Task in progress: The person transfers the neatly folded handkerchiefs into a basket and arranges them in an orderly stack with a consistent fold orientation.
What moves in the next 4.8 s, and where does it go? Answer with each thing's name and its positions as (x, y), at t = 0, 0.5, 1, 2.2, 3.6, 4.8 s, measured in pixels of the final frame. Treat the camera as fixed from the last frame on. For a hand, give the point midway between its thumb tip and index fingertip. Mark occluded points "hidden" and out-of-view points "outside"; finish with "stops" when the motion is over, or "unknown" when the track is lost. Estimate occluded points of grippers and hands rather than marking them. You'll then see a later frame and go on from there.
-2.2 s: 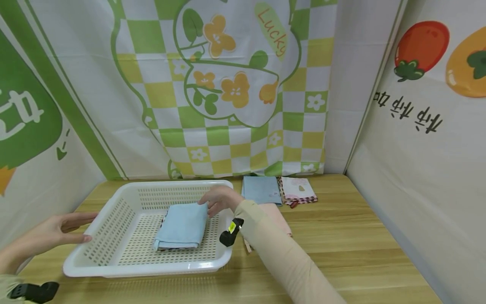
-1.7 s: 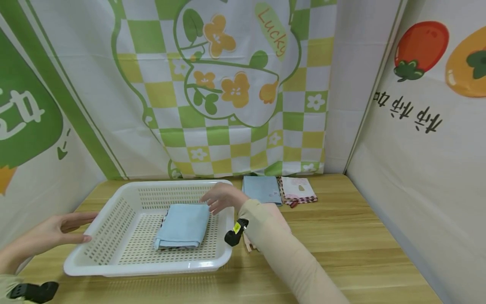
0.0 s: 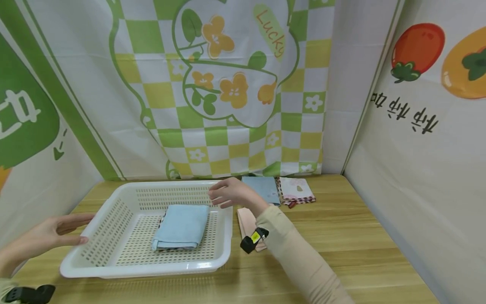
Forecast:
right hand: (203, 191) (209, 192) (218, 190) (239, 188) (254, 194) (266, 200)

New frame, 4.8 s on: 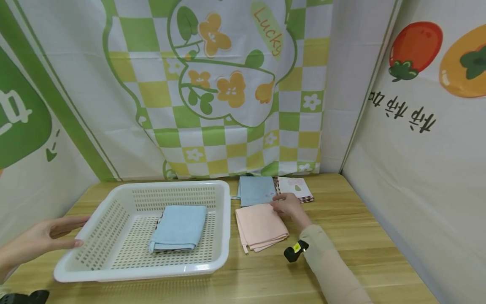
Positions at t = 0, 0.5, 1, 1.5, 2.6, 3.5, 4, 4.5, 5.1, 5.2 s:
right hand: (265, 200) (267, 202) (267, 205) (266, 207) (264, 210) (264, 209) (263, 208) stops

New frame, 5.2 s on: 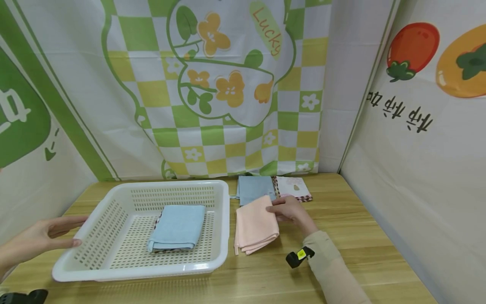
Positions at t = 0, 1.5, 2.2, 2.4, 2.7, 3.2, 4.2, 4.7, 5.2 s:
folded pink handkerchief: (256, 223) (260, 217) (262, 211) (262, 210) (262, 208) (262, 205) (258, 198) (255, 194) (251, 192)
right hand: (262, 205) (263, 199) (264, 194) (265, 193) (265, 192) (265, 189) (263, 181) (261, 178) (256, 174)

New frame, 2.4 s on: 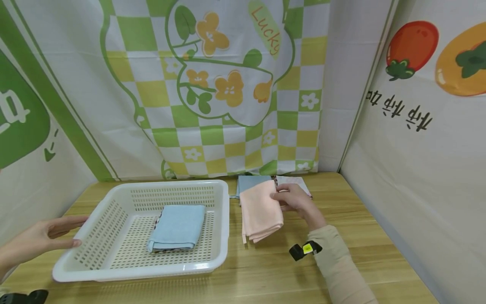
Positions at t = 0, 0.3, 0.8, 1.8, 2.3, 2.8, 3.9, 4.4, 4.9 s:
folded pink handkerchief: (261, 209) (262, 208) (262, 204) (258, 198) (255, 194) (250, 192) (235, 188) (228, 189) (222, 191)
right hand: (264, 192) (265, 191) (264, 189) (262, 181) (260, 177) (255, 174) (240, 169) (233, 170) (227, 173)

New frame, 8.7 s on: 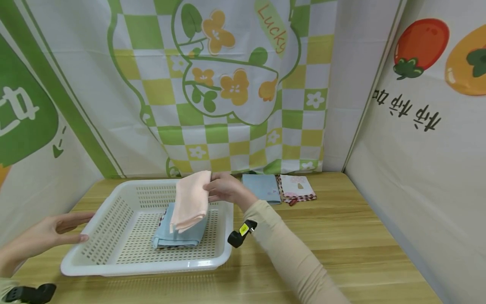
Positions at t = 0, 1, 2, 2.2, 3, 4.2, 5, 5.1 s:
folded pink handkerchief: (191, 201) (183, 204) (176, 211) (177, 212) (180, 214) (183, 216) stops
right hand: (197, 185) (190, 189) (183, 194) (184, 195) (188, 198) (197, 194) stops

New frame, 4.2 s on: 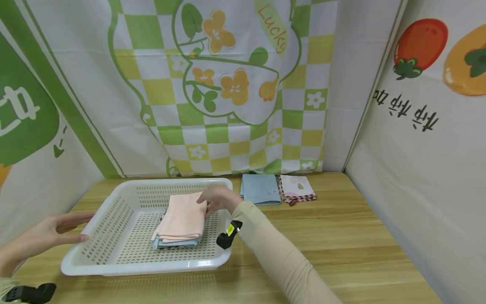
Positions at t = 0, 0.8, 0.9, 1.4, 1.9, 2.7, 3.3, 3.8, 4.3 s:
right hand: (197, 194) (201, 194) (200, 194) (198, 197) (200, 193) (206, 189) (216, 183) (224, 181) (233, 180)

